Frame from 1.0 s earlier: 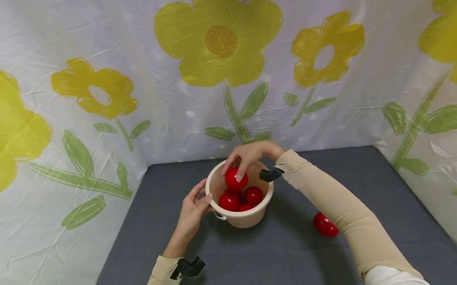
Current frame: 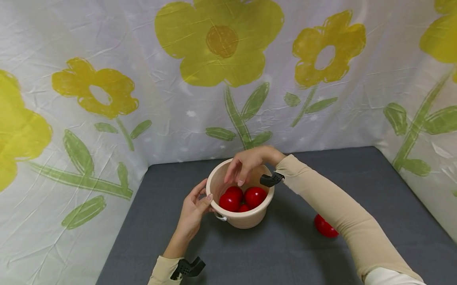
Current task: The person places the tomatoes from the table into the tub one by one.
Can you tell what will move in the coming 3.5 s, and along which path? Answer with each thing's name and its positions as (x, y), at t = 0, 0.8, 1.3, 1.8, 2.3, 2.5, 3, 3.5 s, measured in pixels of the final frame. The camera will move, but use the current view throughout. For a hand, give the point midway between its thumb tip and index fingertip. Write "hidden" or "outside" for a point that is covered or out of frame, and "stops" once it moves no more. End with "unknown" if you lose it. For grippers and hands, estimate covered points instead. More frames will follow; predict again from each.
red tomato: (327, 225) (327, 225) (327, 225) (327, 224) (304, 184) (290, 168) (252, 159) hidden
right hand: (228, 183) (263, 174) (313, 204) (317, 219) (296, 181) (282, 164) (246, 155) unknown

